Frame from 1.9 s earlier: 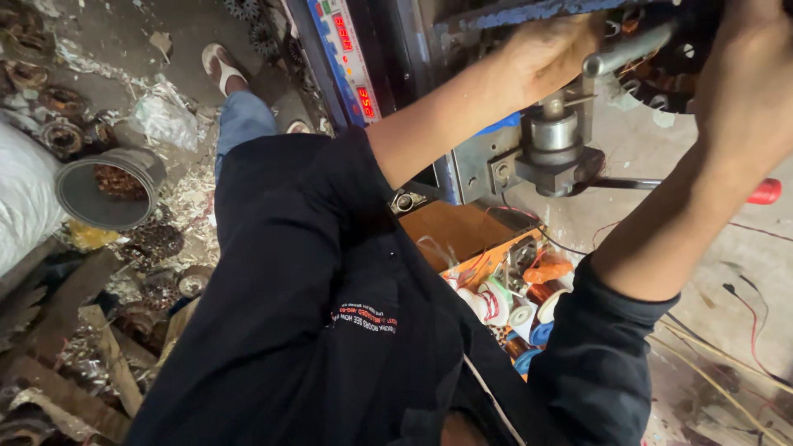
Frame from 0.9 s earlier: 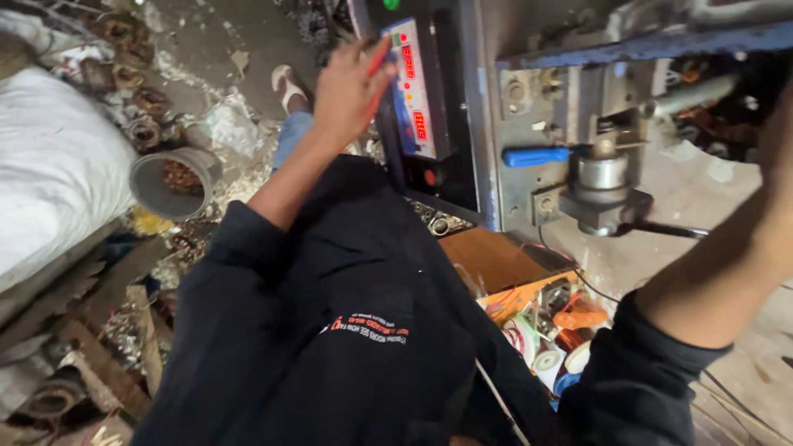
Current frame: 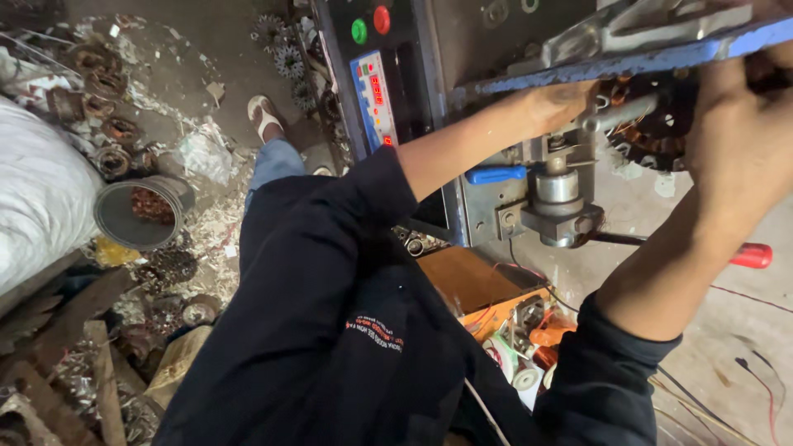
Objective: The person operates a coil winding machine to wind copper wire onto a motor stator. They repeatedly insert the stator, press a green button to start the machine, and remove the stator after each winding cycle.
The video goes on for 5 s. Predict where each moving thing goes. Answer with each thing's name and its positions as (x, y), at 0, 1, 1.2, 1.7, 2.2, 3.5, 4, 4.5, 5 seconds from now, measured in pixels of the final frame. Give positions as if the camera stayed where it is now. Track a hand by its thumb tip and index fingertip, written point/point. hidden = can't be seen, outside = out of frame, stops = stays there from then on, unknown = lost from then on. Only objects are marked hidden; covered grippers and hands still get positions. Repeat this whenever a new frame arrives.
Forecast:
motor stator with copper windings: (663, 111) (670, 107) (667, 107) (647, 96) (650, 97) (650, 90) stops
left hand: (589, 79)/(619, 59) (568, 80)/(626, 38) (571, 71)/(635, 53) (558, 77)/(618, 33) (566, 48)/(596, 54) (576, 54)/(613, 43) (595, 45)/(626, 36) (566, 67)/(612, 26) (578, 66)/(616, 28)
right hand: (722, 54)/(727, 49) (710, 63)/(715, 17) (715, 65)/(718, 9) (722, 37)/outside (720, 5)/outside (712, 22)/outside (715, 13)/outside (724, 48)/(727, 1) (720, 37)/outside

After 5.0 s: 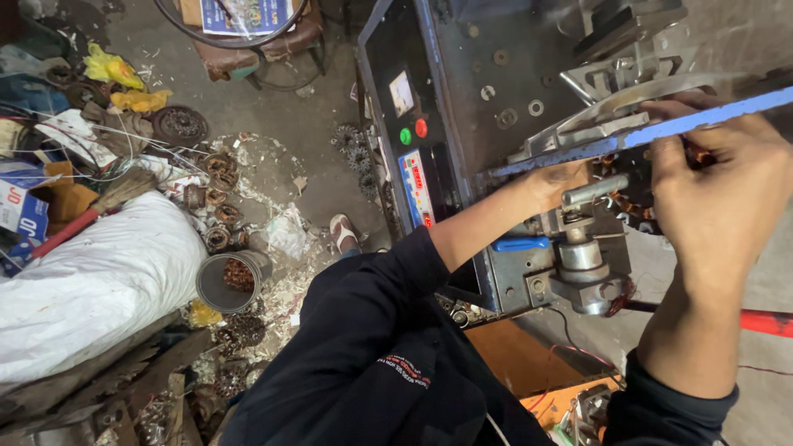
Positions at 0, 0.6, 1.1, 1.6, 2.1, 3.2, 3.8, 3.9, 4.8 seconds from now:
left hand: (581, 160)/(619, 127) (579, 157)/(619, 129) (581, 157)/(625, 128) (576, 158)/(616, 132) (563, 165)/(608, 133) (579, 155)/(626, 134) (577, 158)/(621, 132) (573, 161)/(616, 131) (579, 163)/(615, 130)
right hand: (666, 138)/(660, 106) (672, 152)/(658, 119) (669, 144)/(658, 113) (668, 146)/(658, 113) (669, 148)/(658, 113) (655, 121)/(651, 102) (659, 133)/(653, 108) (659, 134)/(653, 108) (666, 145)/(655, 114)

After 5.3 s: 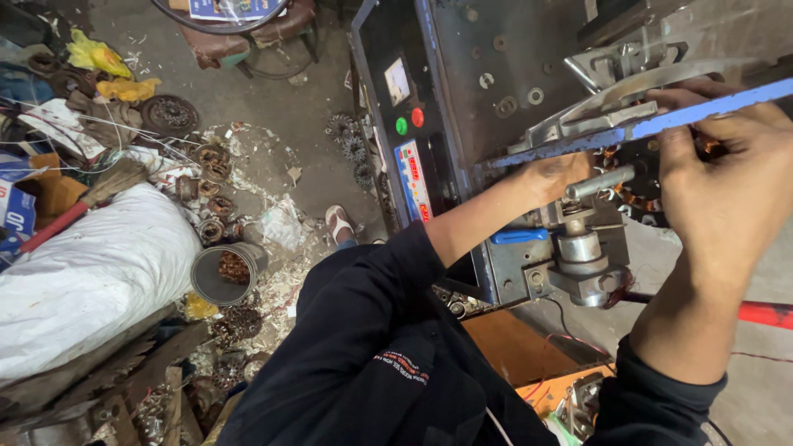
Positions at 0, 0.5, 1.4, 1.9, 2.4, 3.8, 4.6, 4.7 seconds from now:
left hand: (563, 159)/(610, 122) (569, 160)/(609, 117) (573, 158)/(620, 114) (570, 156)/(603, 128) (589, 149)/(611, 142) outside (564, 205)/(559, 158) (593, 190)/(572, 127)
right hand: (677, 136)/(665, 98) (682, 142)/(666, 102) (680, 141)/(664, 106) (678, 139)/(664, 102) (670, 120)/(667, 91) (650, 120)/(653, 91) (662, 123)/(669, 104) (664, 122)/(671, 104)

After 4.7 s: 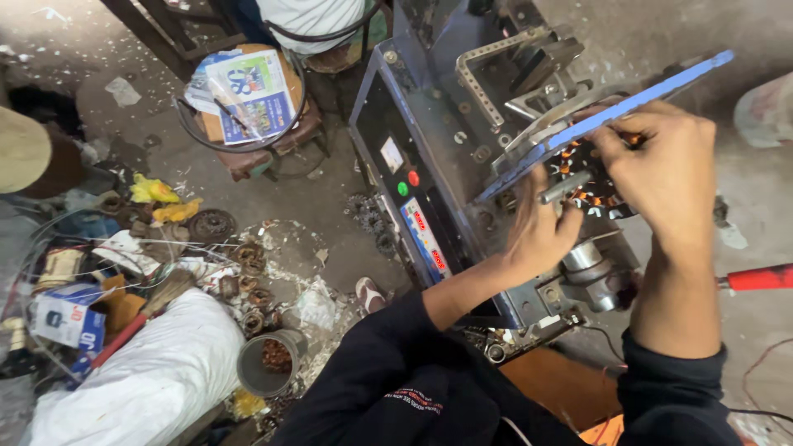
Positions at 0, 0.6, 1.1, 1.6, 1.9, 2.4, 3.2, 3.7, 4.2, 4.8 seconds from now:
motor stator with copper windings: (597, 168) (605, 171) (602, 194) (616, 202) (615, 201) (604, 215) (602, 193) (603, 192) (608, 206) (607, 202)
left hand: (574, 199)/(536, 152) (596, 200)/(571, 163) (576, 218)/(576, 179) (586, 252)/(603, 210) (582, 242)/(600, 198) (589, 220)/(601, 190) (579, 234)/(590, 193) (576, 232)/(588, 181) (579, 228)/(590, 181) (582, 233)/(599, 192)
right hand: (601, 129)/(601, 115) (600, 148)/(607, 121) (594, 191)/(622, 173) (604, 192)/(646, 178) (612, 199)/(651, 186) (597, 203)/(629, 196) (587, 197)/(595, 181) (590, 201)/(609, 183) (592, 203)/(614, 190) (591, 203)/(623, 214)

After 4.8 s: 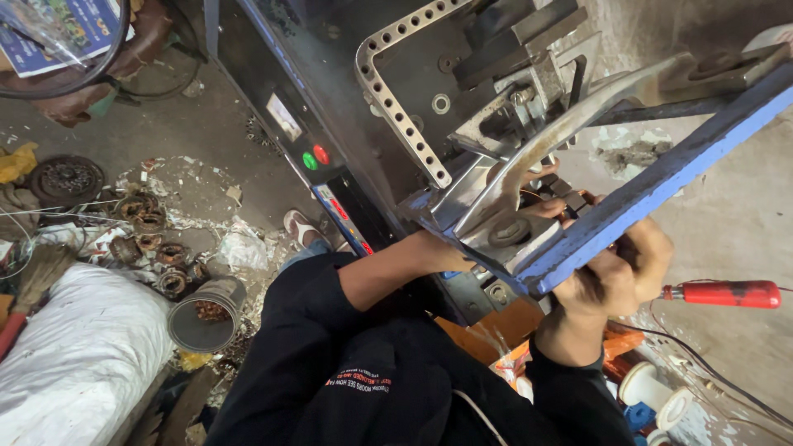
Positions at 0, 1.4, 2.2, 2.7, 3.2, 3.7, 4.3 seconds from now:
motor stator with copper windings: (567, 218) (568, 199) (560, 203) (595, 197) (607, 199) (607, 166) (610, 176)
left hand: (533, 247)/(558, 198) (518, 236)/(530, 207) (531, 214)/(530, 182) (513, 197)/(516, 127) (499, 191)/(550, 130) (531, 116)/(561, 100) (521, 128)/(529, 130)
right hand: (550, 225)/(586, 241) (551, 204)/(607, 191) (549, 193)/(566, 185) (599, 203)/(623, 179) (604, 202)/(622, 171) (601, 169)/(626, 150) (608, 176)/(629, 175)

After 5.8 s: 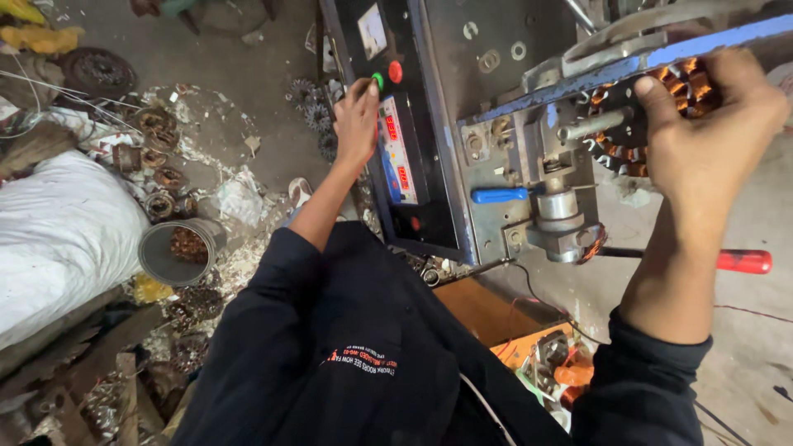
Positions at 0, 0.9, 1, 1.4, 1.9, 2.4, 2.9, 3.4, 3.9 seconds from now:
left hand: (372, 90)/(378, 87) (584, 92)/(625, 48) (574, 106)/(619, 53) (611, 95)/(623, 81) (595, 87)/(613, 68) (589, 83)/(608, 62) (561, 99)/(604, 63) (559, 95)/(600, 73) (566, 93)/(598, 74)
right hand: (650, 101)/(673, 69) (647, 93)/(675, 56) (648, 94)/(674, 55) (645, 86)/(669, 47) (646, 86)/(670, 40) (642, 77)/(674, 26) (642, 84)/(671, 36) stops

